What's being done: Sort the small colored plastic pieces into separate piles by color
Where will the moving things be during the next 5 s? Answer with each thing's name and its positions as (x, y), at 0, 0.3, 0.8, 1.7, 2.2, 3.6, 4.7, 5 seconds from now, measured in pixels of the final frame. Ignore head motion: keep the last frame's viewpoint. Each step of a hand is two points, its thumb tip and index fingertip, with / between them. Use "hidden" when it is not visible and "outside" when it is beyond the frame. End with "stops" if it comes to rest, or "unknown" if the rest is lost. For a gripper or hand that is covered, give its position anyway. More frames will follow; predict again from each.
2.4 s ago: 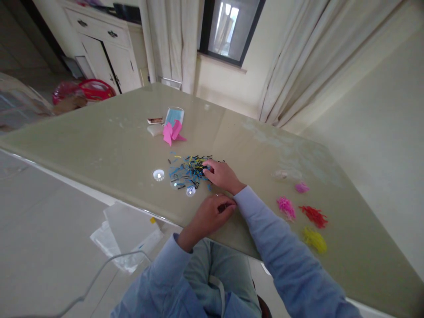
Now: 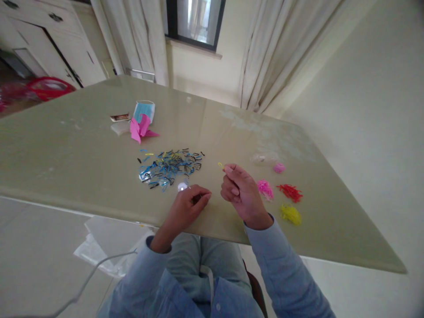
small yellow plastic piece: (221, 165) (250, 181) (268, 189) (300, 217) hidden hidden hidden hidden
small yellow plastic piece: (149, 154) (149, 154) (149, 154) (149, 154) (149, 154) hidden (221, 183) (237, 188)
left hand: (209, 195)/(211, 197) (209, 195)/(210, 197) (210, 195)/(209, 196) (210, 197)/(208, 197) (206, 189)/(204, 190) (146, 155)/(149, 157) (226, 186)/(220, 186) (241, 193)/(238, 190)
right hand: (226, 169)/(228, 173) (254, 185)/(254, 192) (273, 192)/(271, 200) (306, 218)/(303, 217) (260, 214)/(253, 214) (253, 215)/(251, 213) (255, 216)/(249, 217) (254, 216)/(248, 217)

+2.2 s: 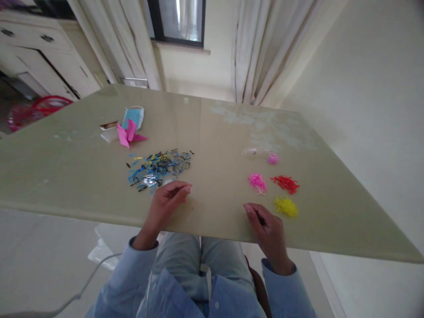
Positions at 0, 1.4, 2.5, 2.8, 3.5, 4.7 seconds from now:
small yellow plastic piece: (138, 158) hidden (201, 180) (217, 184) (290, 192) hidden
left hand: (190, 188)/(191, 189) (134, 159)/(138, 162) (204, 183)/(202, 183) (221, 188)/(220, 186) (283, 192)/(291, 193) (271, 197)/(273, 198)
right hand: (248, 208)/(243, 209) (242, 210)/(243, 208) (244, 211)/(240, 213) (243, 211)/(239, 213) (245, 215)/(243, 222) (245, 215)/(242, 224)

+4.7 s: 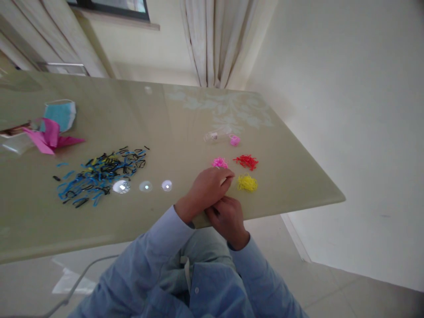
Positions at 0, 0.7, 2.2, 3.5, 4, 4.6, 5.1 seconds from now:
small yellow plastic piece: hidden hidden hidden (130, 155) (193, 174) (233, 176) (256, 184)
left hand: (231, 178)/(234, 178) (151, 198)/(159, 196) (142, 195)/(153, 193) (138, 194)/(145, 193) (139, 194)/(143, 191) (142, 193)/(144, 191) (144, 193)/(145, 191)
right hand: (208, 201)/(208, 210) (172, 188)/(172, 185) (97, 165)/(108, 165) (129, 159)/(141, 162) (195, 177)/(193, 182) (236, 178)/(234, 181) (258, 182)/(257, 185)

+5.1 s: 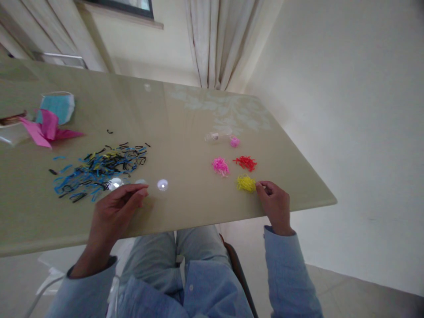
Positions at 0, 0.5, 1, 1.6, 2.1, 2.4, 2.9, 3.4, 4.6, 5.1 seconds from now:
small yellow plastic piece: hidden hidden hidden hidden hidden (106, 150) (109, 157) (150, 161) (245, 174) hidden
left hand: (145, 190)/(145, 188) (146, 191)/(147, 189) (129, 183)/(134, 182) (98, 156)/(110, 153) (96, 155)/(108, 156) (95, 153)/(106, 155) (105, 159)/(109, 157) (145, 169)/(148, 166) (239, 174)/(245, 176) (240, 177)/(245, 182)
right hand: (258, 182)/(256, 185) (254, 183)/(251, 186) (193, 190)/(192, 193) (188, 189)/(192, 192) (188, 189)/(193, 192) (188, 189)/(192, 192) (189, 189)/(192, 191) (191, 190)/(192, 192) (193, 194)/(188, 184) unknown

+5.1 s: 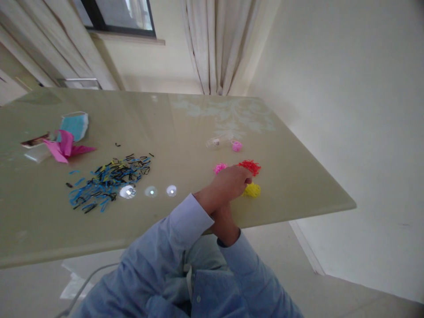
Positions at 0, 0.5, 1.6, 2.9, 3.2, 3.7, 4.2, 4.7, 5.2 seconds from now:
small yellow plastic piece: hidden hidden hidden (120, 167) (120, 166) (130, 161) (129, 159) (165, 180) (201, 183)
left hand: (243, 183)/(248, 187) (237, 186)/(242, 191) (146, 201)/(151, 201) (130, 197)/(141, 198) (131, 197)/(141, 197) (134, 196)/(142, 197) (135, 196)/(141, 196) (135, 197)/(140, 197) (137, 198)/(138, 197)

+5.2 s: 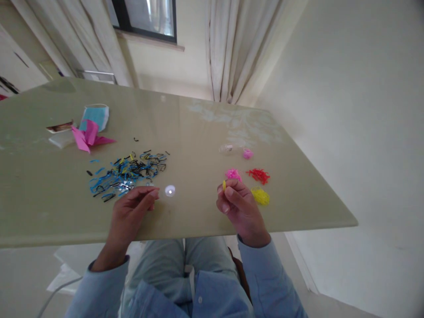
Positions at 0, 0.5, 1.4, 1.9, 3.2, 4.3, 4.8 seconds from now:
small yellow plastic piece: (224, 185) (264, 198) hidden hidden hidden hidden hidden
small yellow plastic piece: hidden hidden hidden hidden (134, 171) (241, 179) hidden
left hand: (157, 192)/(156, 191) (161, 194)/(157, 192) (162, 194)/(161, 194) (134, 179)/(138, 176) (130, 172)/(136, 170) (237, 184)/(243, 180) (257, 186)/(261, 188)
right hand: (227, 189)/(226, 188) (266, 198)/(265, 197) (241, 201)/(240, 214) (215, 198)/(223, 214) (213, 200)/(222, 213) (214, 200)/(214, 202) (214, 204)/(213, 194)

